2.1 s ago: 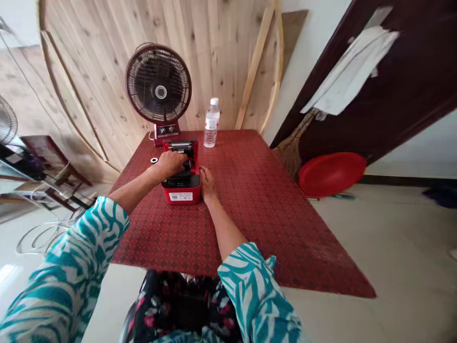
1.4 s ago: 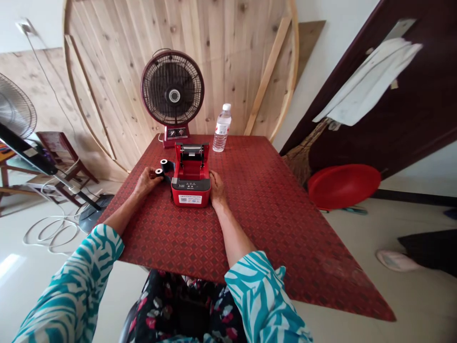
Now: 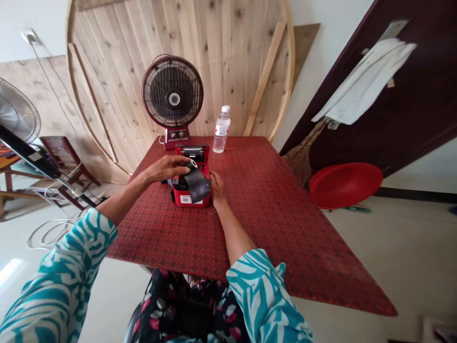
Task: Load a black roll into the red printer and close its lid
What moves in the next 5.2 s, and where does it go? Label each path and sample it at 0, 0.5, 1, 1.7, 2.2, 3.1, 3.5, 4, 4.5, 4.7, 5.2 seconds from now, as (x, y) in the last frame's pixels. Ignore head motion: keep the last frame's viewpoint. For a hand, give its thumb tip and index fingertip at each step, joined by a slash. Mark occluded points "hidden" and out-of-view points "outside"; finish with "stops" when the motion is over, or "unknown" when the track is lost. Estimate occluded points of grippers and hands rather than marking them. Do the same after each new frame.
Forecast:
red printer's hinged black lid: (193, 153) (193, 153) (193, 153) (193, 153) (193, 153) (192, 167) stops
right hand: (211, 175)/(205, 172) (210, 174)/(205, 171) (210, 174)/(205, 172) (210, 174)/(205, 171) (212, 148)/(207, 145) (216, 175)/(203, 174) (218, 175)/(212, 171) (216, 172)/(208, 171) stops

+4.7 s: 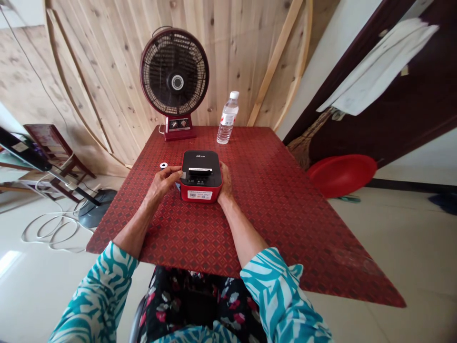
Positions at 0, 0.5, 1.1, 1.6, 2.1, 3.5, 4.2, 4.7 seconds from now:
black roll with white core: (202, 167) (202, 167) (202, 167) (201, 167) (201, 166) (167, 158) stops
black roll with white core: (164, 167) (164, 167) (164, 167) (164, 167) (164, 167) (164, 167) (165, 167) (200, 164)
left hand: (183, 173)/(183, 170) (183, 174)/(181, 170) (182, 173)/(178, 169) (196, 167)/(204, 168) (191, 165)/(203, 168) (170, 163)/(162, 155) (168, 169)/(162, 163) (198, 169)/(204, 164)

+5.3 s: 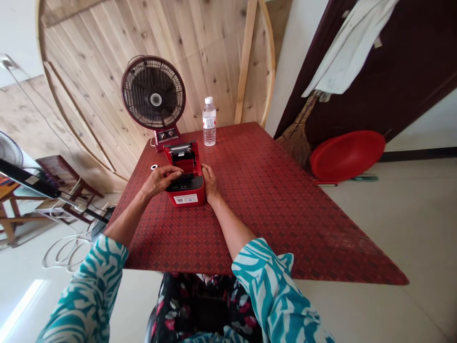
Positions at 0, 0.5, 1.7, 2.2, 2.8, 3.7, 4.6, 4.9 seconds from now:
black roll with white core: (184, 175) hidden hidden hidden hidden (181, 172) (146, 167) (152, 186)
left hand: (181, 173)/(184, 174) (179, 189)/(182, 185) (154, 179)/(161, 174) (167, 183)/(166, 178) (168, 185)/(169, 175) (190, 166)/(193, 162) (151, 170)/(147, 164) (158, 188)/(153, 184)

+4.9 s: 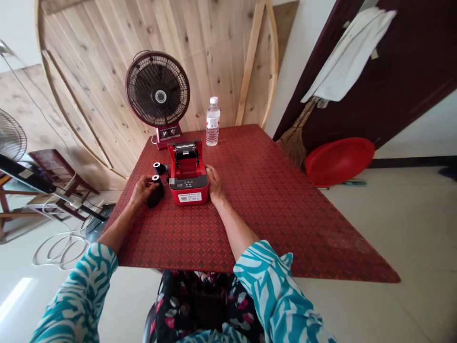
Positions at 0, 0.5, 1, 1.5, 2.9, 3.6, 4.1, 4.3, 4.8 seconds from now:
red printer's hinged black lid: (186, 151) (186, 151) (186, 151) (186, 151) (186, 151) (188, 163) stops
black roll with white core: (159, 168) (160, 168) (157, 152) (186, 170) hidden hidden hidden hidden hidden
left hand: (160, 185)/(155, 181) (162, 174)/(160, 166) (160, 161)/(155, 149) (184, 174)/(190, 173) (183, 182)/(187, 181) (184, 187)/(179, 175) (175, 182)/(179, 177) (165, 178)/(174, 174) (171, 180)/(169, 170)
right hand: (208, 168)/(203, 165) (208, 168)/(202, 166) (208, 168)/(202, 165) (206, 167)/(200, 165) (208, 166)/(203, 164) (213, 157)/(200, 160) (211, 164)/(200, 165) stops

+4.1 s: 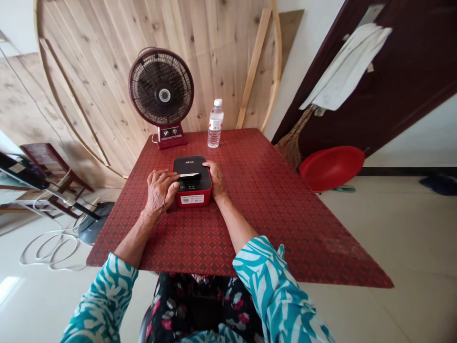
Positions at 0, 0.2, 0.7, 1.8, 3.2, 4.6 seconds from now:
red printer's hinged black lid: (191, 167) (188, 150) stops
black roll with white core: hidden hidden hidden hidden (185, 171) (162, 168)
left hand: (177, 183)/(180, 178) (167, 179)/(175, 175) (172, 181)/(169, 170) (175, 183)/(175, 173) (188, 174)/(192, 173) (158, 165)/(153, 164)

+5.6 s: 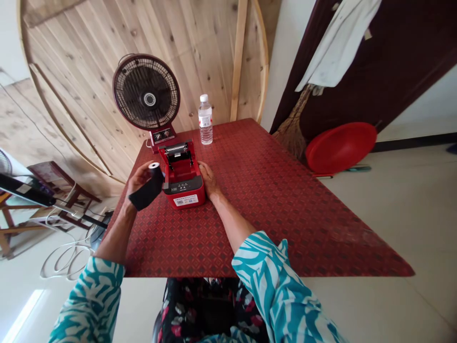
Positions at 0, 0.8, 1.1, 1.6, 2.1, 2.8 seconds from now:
red printer's hinged black lid: (177, 152) (177, 152) (177, 152) (177, 152) (180, 166) (180, 170)
black roll with white core: (156, 172) (177, 174) (179, 177) hidden hidden hidden
left hand: (154, 174)/(152, 165) (180, 178)/(185, 178) (174, 171)/(177, 173) (172, 189)/(178, 186) (174, 189)/(173, 185) (173, 188)/(174, 181)
right hand: (199, 164)/(194, 162) (198, 164)/(193, 162) (199, 164)/(193, 162) (201, 160)/(196, 158) (203, 156)/(194, 159) (203, 164)/(196, 166)

